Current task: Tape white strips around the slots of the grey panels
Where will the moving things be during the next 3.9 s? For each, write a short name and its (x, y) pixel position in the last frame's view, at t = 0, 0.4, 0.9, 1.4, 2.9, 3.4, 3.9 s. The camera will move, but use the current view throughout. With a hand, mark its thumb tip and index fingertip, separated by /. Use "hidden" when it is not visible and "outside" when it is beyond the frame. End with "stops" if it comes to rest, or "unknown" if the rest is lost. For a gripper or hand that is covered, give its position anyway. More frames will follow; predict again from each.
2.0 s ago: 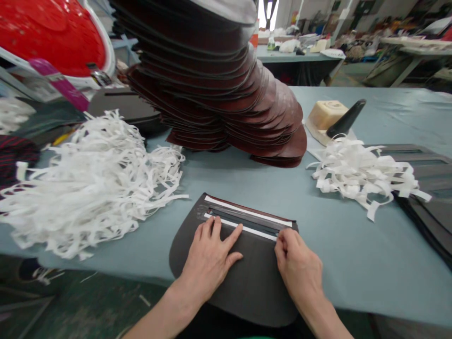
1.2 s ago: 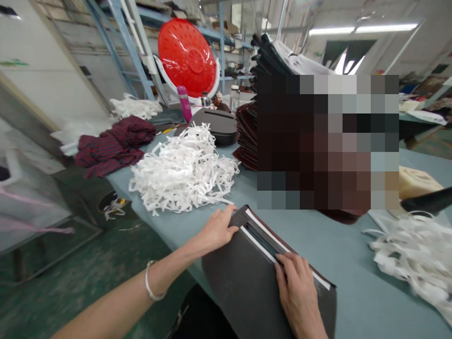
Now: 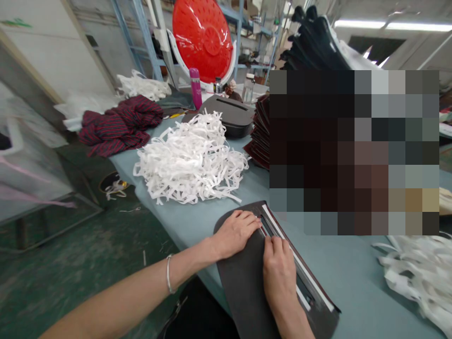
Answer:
grey slotted panel with brown reverse: (265, 281) (265, 286) (267, 294) (297, 267) (284, 264) stops
narrow white strip: (278, 260) (280, 259) (279, 260) (293, 277) (262, 254) stops
left hand: (255, 230)/(264, 227) (255, 232)/(265, 229) (263, 254)/(265, 233) (279, 243)/(284, 238) (252, 284)/(258, 249) (255, 293)/(264, 258) (260, 306)/(268, 265)
right hand: (273, 250)/(263, 241) (312, 329)/(299, 302) (315, 330)/(302, 309) (252, 314)/(237, 300) (274, 271)/(275, 280) stops

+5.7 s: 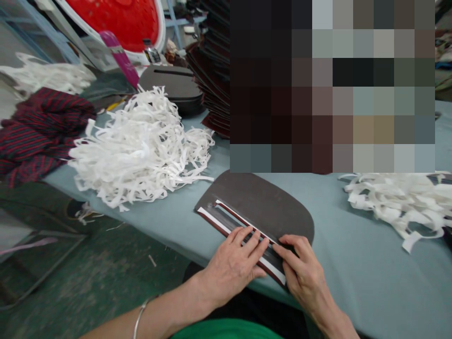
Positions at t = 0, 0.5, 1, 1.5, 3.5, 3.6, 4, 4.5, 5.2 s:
grey slotted panel with brown reverse: (258, 221) (276, 221) (271, 211) (274, 219) stops
narrow white strip: (244, 221) (255, 224) (245, 216) (257, 226) stops
narrow white strip: hidden hidden hidden (206, 172) (253, 242) (253, 242) (253, 241) stops
left hand: (267, 274)/(271, 241) (268, 269)/(267, 239) (208, 207)/(212, 196) (194, 176)/(200, 166) (214, 216)/(216, 218) (213, 215)/(215, 218) (213, 214)/(214, 216) (213, 214)/(215, 213) (226, 245)/(235, 224)
right hand: (287, 256)/(273, 248) (279, 263)/(272, 249) unknown

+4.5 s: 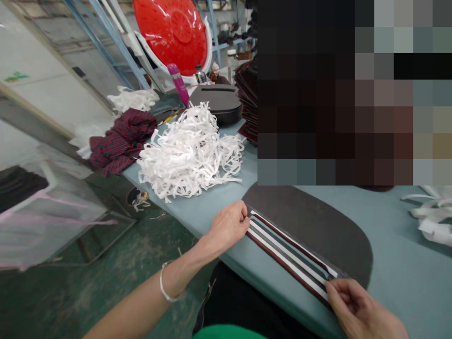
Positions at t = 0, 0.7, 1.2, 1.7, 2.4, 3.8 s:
grey slotted panel with brown reverse: (307, 237) (307, 237) (307, 237) (307, 237) (314, 229) (295, 224)
narrow white strip: (291, 241) (291, 241) (291, 241) (291, 241) (272, 213) (290, 231)
narrow white strip: (287, 253) (285, 250) (278, 234) (280, 232) (263, 222) (289, 243)
left hand: (245, 219)/(247, 217) (256, 252)/(266, 232) (263, 242)/(269, 223) (260, 227)/(260, 212) (257, 227)/(255, 214) (258, 226)/(264, 217)
right hand: (324, 285)/(328, 292) (331, 283)/(337, 296) (312, 264)/(300, 245) (306, 246)/(305, 252) (275, 222)/(270, 223) (333, 293)/(319, 274)

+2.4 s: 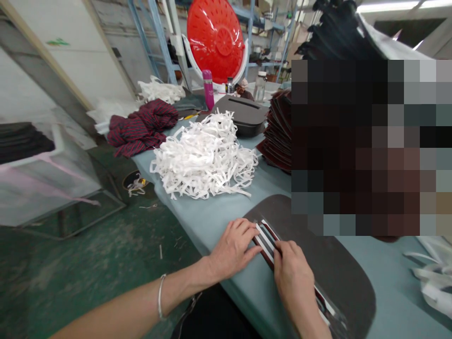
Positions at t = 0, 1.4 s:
grey slotted panel with brown reverse: (311, 264) (335, 279)
narrow white strip: (275, 237) (313, 275)
narrow white strip: (268, 246) (292, 276)
right hand: (281, 249)/(274, 248) outside/(320, 319)

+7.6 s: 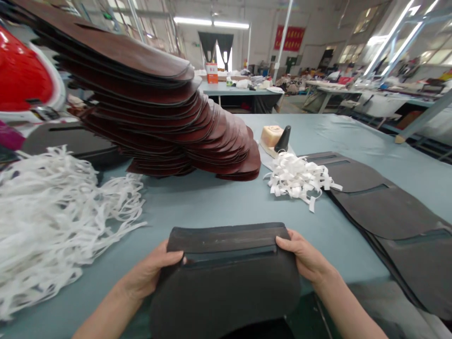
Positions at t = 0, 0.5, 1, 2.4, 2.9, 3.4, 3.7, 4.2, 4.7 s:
grey slotted panel: (227, 278) (231, 270) (235, 248) (226, 270) stops
wide white strip: hidden hidden hidden (231, 214) (246, 229) (288, 191) (279, 191) (261, 190) (228, 239)
curled white strip: hidden hidden hidden (250, 188) (254, 182) (251, 204) (228, 200) (192, 199) (192, 199)
left hand: (186, 254)/(194, 245) (193, 259)/(196, 250) (193, 236)/(186, 223) (231, 193)/(233, 201) (236, 192)/(237, 198) (237, 202)/(235, 210) (211, 189)/(211, 195) (188, 180)/(184, 168) (200, 229)/(200, 237)
right hand: (276, 241)/(271, 240) (275, 255)/(270, 237) (283, 230)/(281, 222) (243, 215)/(237, 202) (244, 232)/(243, 229) (292, 183)/(295, 189) unknown

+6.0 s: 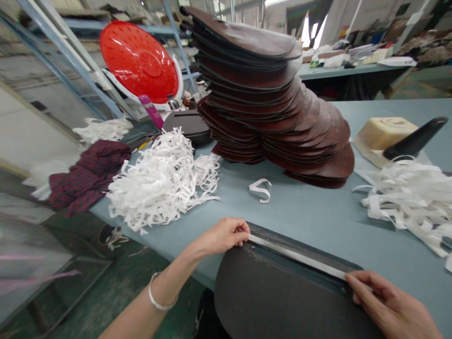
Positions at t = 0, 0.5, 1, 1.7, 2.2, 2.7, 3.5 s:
wide white strip: (297, 256) (300, 252) (298, 248) (293, 246) (284, 236) (268, 229) (275, 239)
left hand: (249, 236)/(249, 239) (246, 228)/(247, 233) (247, 227)/(246, 230) (246, 246)/(268, 236) (244, 232)/(260, 222) (249, 232)/(253, 223) (249, 230)/(258, 218)

